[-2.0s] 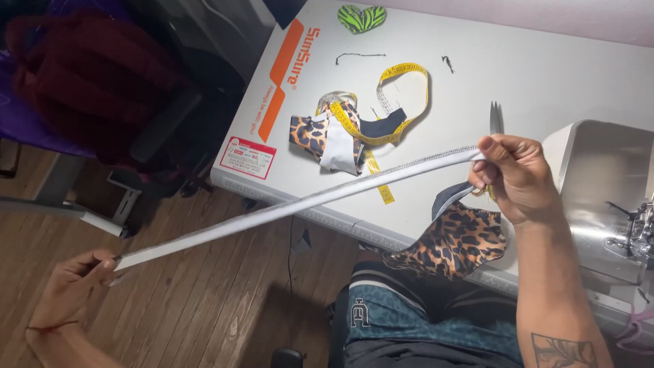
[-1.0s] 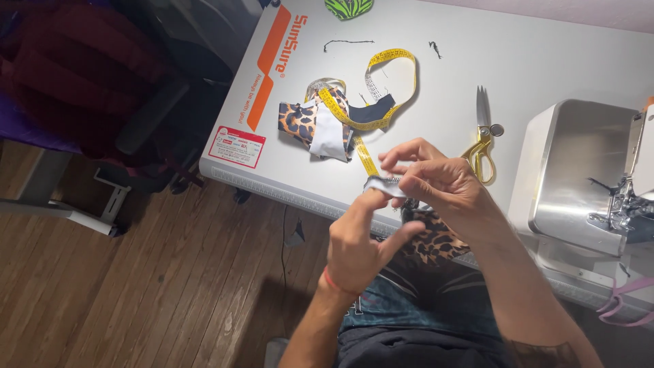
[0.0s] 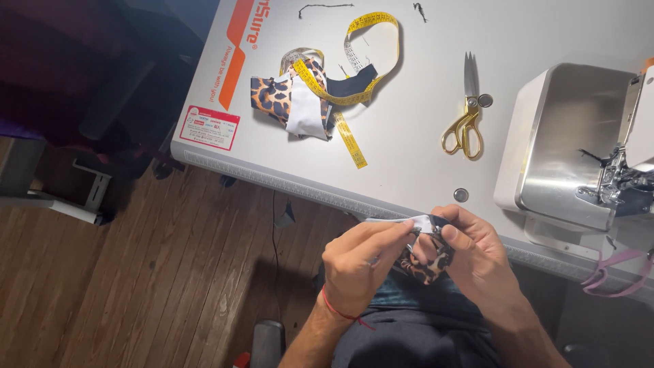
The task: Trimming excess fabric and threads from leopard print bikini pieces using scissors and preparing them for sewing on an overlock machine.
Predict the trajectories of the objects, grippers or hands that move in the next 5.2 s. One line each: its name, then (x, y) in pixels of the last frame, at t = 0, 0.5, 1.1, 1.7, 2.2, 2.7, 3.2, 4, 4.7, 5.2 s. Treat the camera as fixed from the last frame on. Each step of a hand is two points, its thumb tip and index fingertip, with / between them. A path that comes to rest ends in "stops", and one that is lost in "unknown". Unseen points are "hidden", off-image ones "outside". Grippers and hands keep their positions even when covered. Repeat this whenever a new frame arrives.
leopard bikini top with white strap: (424, 258) (429, 294) (417, 291) (412, 290) (422, 294) (421, 288) (437, 289) (454, 281) (456, 286) (451, 277)
gold-handled scissors: (470, 110) (470, 110) (470, 110) (470, 110) (470, 110) (455, 179) (462, 223) (470, 328) (459, 312) (501, 306)
left hand: (409, 235)/(409, 224) (410, 254)/(410, 257) (413, 265)/(409, 264) (412, 282)/(411, 277) (405, 278)/(402, 283) (397, 267)/(398, 268) (414, 261)/(422, 268) (437, 257)/(438, 268) (447, 269)/(447, 278) (411, 252)/(408, 250)
right hand: (447, 227)/(432, 232) (443, 261)/(438, 251) (420, 290)/(422, 279) (415, 288)/(419, 281) (424, 200)/(436, 167) (452, 221)/(462, 222) (475, 255)/(501, 230) outside/(457, 358) (464, 341)/(456, 337) (498, 348)/(489, 331)

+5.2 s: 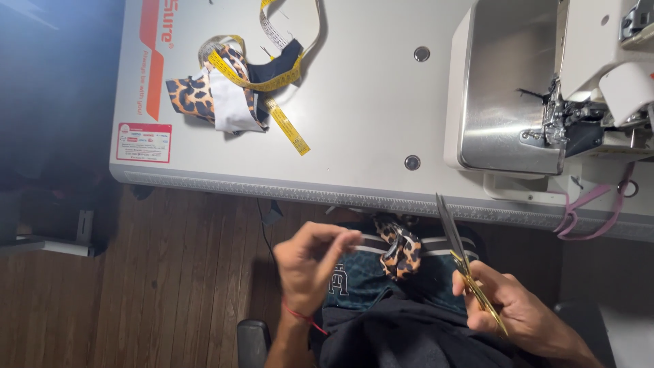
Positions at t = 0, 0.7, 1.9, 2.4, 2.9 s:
leopard bikini top with white strap: (400, 251) (400, 251) (358, 252) (308, 272) outside
gold-handled scissors: (465, 272) (420, 253) (388, 112) (390, 117) (390, 117)
leopard, white and gray fabric piece: (227, 100) (227, 100) (227, 100) (227, 100) (220, 84)
left hand: (351, 236)/(349, 234) outside (369, 260)/(354, 246) (325, 274)/(302, 265) outside
right hand: (463, 317)/(457, 300) (426, 301)/(408, 266) (367, 152)/(375, 119) (260, 139)/(257, 113) (247, 97)/(241, 87)

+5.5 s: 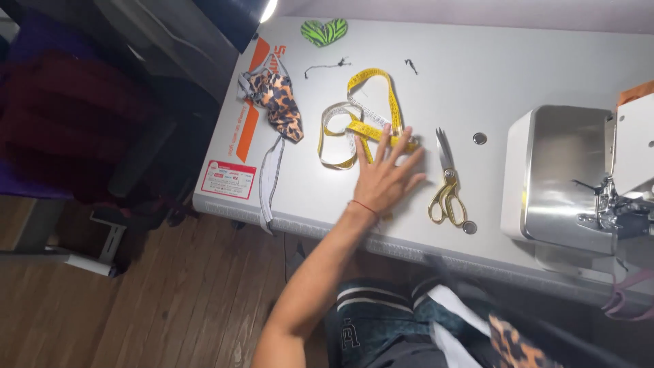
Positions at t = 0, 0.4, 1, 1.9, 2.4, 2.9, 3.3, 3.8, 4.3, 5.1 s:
leopard, white and gray fabric piece: hidden outside (531, 329) (455, 332) (482, 346) (556, 331) (540, 352) (542, 347) (574, 328) (511, 251)
yellow measuring tape: (368, 121) (329, 95) (324, 110) stops
left hand: (427, 177)/(425, 149) (358, 142)/(362, 125) (502, 307)/(499, 303) (419, 360)/(395, 355) outside/(437, 326) (494, 330)/(485, 329) (513, 346)/(510, 340) (488, 334)/(477, 332) (500, 345)/(479, 346) (544, 191)/(533, 182)

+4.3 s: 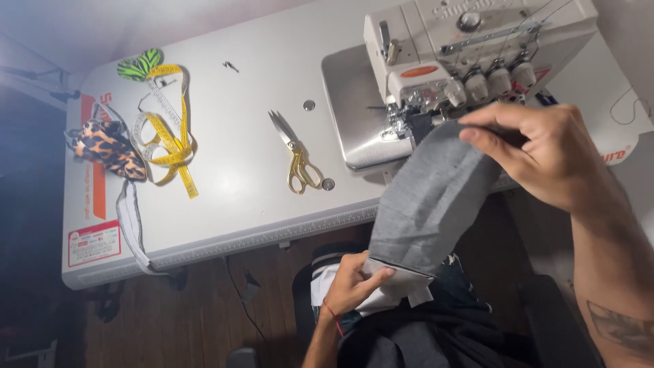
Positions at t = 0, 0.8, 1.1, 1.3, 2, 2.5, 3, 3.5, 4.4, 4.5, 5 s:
leopard, white and gray fabric piece: (419, 225) (351, 184) (346, 159) (354, 153) (344, 128) (334, 123) (328, 123) (326, 120) (320, 110) (320, 107) (320, 102)
left hand: (390, 271)/(376, 280) (331, 121)/(327, 118) (341, 108)/(334, 103) (360, 117)/(353, 108) (391, 144)/(376, 108) (385, 139)/(377, 97) (378, 138)/(373, 93) (394, 137)/(375, 91) (401, 141)/(374, 79) (400, 142)/(373, 78) (401, 139)/(376, 88)
right hand: (468, 141)/(464, 127) (439, 260)/(435, 251) (422, 245)/(419, 241) (421, 247)/(417, 239) (421, 229)/(405, 220) (416, 223)/(401, 217) (407, 223)/(395, 220) (419, 209)/(400, 220) (410, 204)/(394, 218) (407, 202)/(397, 221) (401, 190)/(386, 202)

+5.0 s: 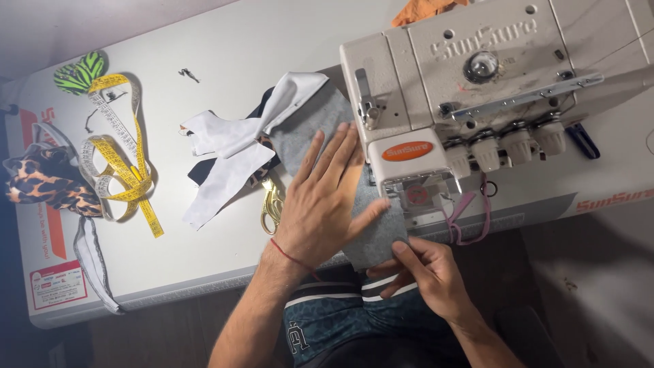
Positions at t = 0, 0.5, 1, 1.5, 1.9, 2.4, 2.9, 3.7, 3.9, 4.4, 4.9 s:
gold-handled scissors: (271, 196) (271, 196) (271, 196) (271, 196) (271, 196) (271, 196) (271, 196) (271, 196) (284, 204) (322, 254) (425, 333)
leopard, white and gray fabric piece: (296, 143) (295, 138) (293, 137) (287, 133) (283, 132) (282, 133) (283, 131) (263, 138) (261, 133) (257, 141) (270, 150)
left hand: (394, 204)/(364, 133) (402, 223)/(374, 119) (399, 220)/(369, 110) (395, 209)/(368, 100) (388, 202)/(366, 103) (379, 214)/(375, 106) (378, 202)/(367, 93) (369, 171)/(350, 68) (365, 165)/(348, 61) (353, 159)/(336, 56) (328, 139)/(309, 77)
right hand: (394, 247)/(377, 253) (394, 237)/(379, 241) (384, 264)/(398, 230) (374, 254)/(388, 220) (374, 246)/(384, 212) (373, 242)/(383, 205) (365, 243)/(380, 202) (278, 264)/(266, 231) (293, 270)/(291, 246) (348, 289)/(344, 282) (504, 364)/outside

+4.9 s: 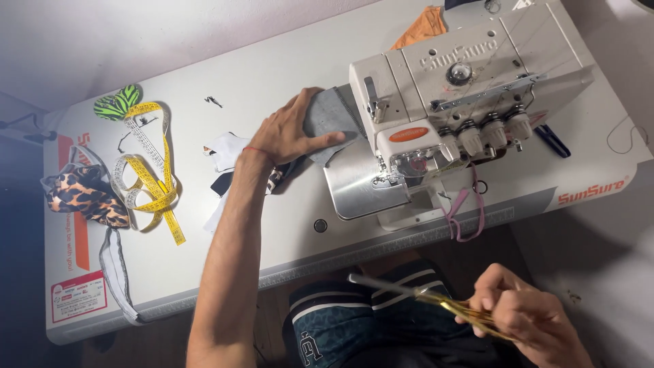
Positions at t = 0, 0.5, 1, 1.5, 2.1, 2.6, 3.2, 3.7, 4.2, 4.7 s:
gold-handled scissors: (434, 298) (433, 290) (386, 242) (376, 204) (337, 262) (309, 280) (281, 309) (248, 293) (285, 278) (199, 151)
leopard, white and gray fabric piece: (291, 151) (288, 192) (275, 192) (269, 204) (241, 204) (245, 214) (243, 216) (240, 212) (237, 217) (237, 217)
left hand: (342, 138)/(323, 93) (318, 163)/(307, 121) (303, 159)/(301, 156) (313, 195)/(318, 184) (255, 256)/(261, 243) (237, 268)/(250, 253) (250, 263)/(250, 259) (252, 265)/(254, 260) (193, 148)/(189, 154) (229, 234)/(211, 215)
right hand: (507, 319)/(508, 338) (426, 345)/(403, 306) (419, 289)/(391, 298) (397, 236)/(384, 252) (376, 292)/(367, 308) (365, 296)/(360, 321) (336, 320)/(337, 344) (298, 311)/(309, 318) (339, 322)/(322, 295) (257, 180)/(263, 172)

